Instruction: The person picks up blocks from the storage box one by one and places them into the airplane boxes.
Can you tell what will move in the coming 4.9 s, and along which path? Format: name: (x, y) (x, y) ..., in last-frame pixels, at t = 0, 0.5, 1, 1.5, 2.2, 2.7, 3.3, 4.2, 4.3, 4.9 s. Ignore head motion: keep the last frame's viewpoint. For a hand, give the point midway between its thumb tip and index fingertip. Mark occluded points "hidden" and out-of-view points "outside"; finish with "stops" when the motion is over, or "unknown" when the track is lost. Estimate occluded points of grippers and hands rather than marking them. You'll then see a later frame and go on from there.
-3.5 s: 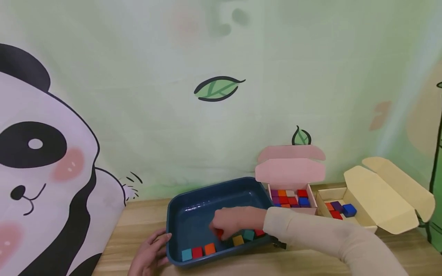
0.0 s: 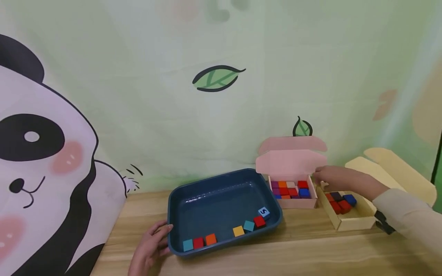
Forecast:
orange block: (211, 239) (211, 239) (211, 239) (207, 239) (223, 221) (242, 213) (258, 208) (286, 203) (293, 201) (316, 194)
right hand: (309, 187) (243, 209) (208, 230) (206, 233) (219, 216) (236, 209) (251, 205) (278, 200) (284, 197) (305, 191)

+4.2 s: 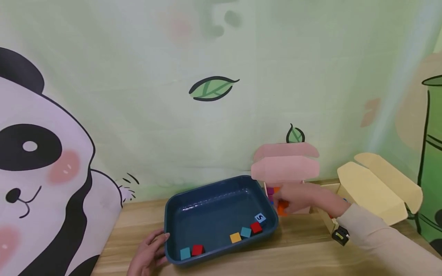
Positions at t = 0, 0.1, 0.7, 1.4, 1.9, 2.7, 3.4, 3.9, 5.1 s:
orange block: (282, 208) (288, 205) (310, 197) (337, 188) (336, 190) (341, 200) stops
red block: (198, 250) (198, 250) (198, 250) (198, 250) (198, 250) (198, 250) (198, 250) (198, 250) (214, 229)
right hand: (274, 205) (279, 201) (299, 196) (323, 185) (323, 187) (321, 191) (247, 208) (199, 235) (213, 222)

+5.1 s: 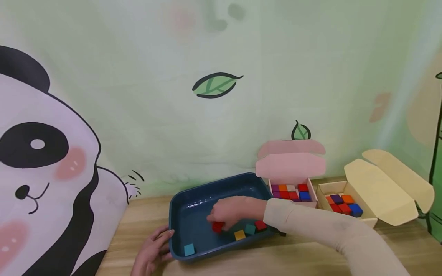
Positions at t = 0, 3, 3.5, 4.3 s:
red block: (218, 226) (345, 217) stops
right hand: (217, 220) (301, 187) (224, 211) (190, 242)

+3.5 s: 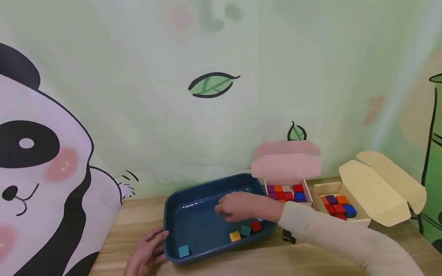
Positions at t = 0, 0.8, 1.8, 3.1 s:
teal block: (184, 251) (182, 253) (195, 224) (295, 193)
right hand: (220, 212) (185, 244) (192, 222) (282, 190)

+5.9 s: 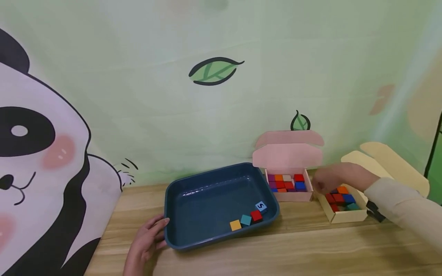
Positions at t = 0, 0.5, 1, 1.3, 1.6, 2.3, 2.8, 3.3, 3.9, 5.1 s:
yellow block: (235, 225) (235, 225) (235, 225) (235, 226) (234, 220) (265, 195) (293, 187) (320, 182) (347, 201) (341, 207)

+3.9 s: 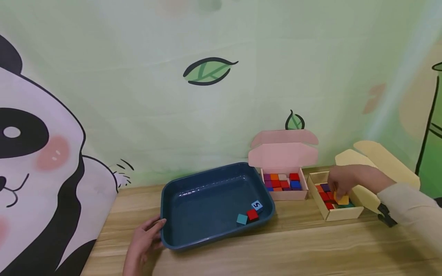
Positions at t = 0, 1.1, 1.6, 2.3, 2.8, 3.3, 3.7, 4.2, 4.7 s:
teal block: (242, 219) (242, 219) (242, 219) (242, 219) (240, 221) (235, 220) (223, 209) (237, 193) (278, 182)
right hand: (324, 194) (301, 179) (245, 196) (235, 217) (236, 215) (231, 215) (220, 206) (232, 190) (269, 182)

